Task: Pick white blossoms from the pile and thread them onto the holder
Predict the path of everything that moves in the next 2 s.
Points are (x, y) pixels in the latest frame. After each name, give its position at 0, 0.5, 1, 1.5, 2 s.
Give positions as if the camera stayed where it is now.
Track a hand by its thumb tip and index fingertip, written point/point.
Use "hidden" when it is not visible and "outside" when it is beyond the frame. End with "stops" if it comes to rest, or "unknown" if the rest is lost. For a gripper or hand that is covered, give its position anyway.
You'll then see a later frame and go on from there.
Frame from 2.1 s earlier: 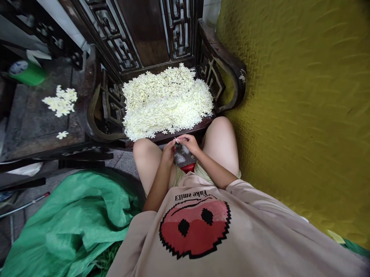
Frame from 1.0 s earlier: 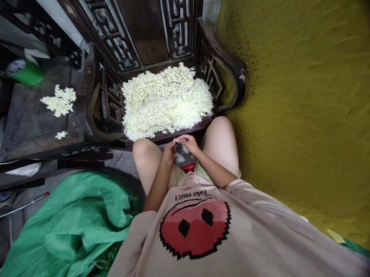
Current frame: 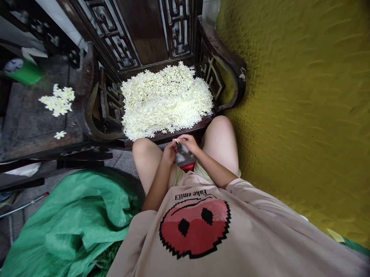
small white blossom: (176, 141) (177, 139) (177, 139) (177, 139) (183, 132)
right hand: (177, 140)/(177, 140) (177, 139)/(178, 140) (179, 138)/(179, 139) (178, 138)/(178, 139) (182, 129)/(182, 132)

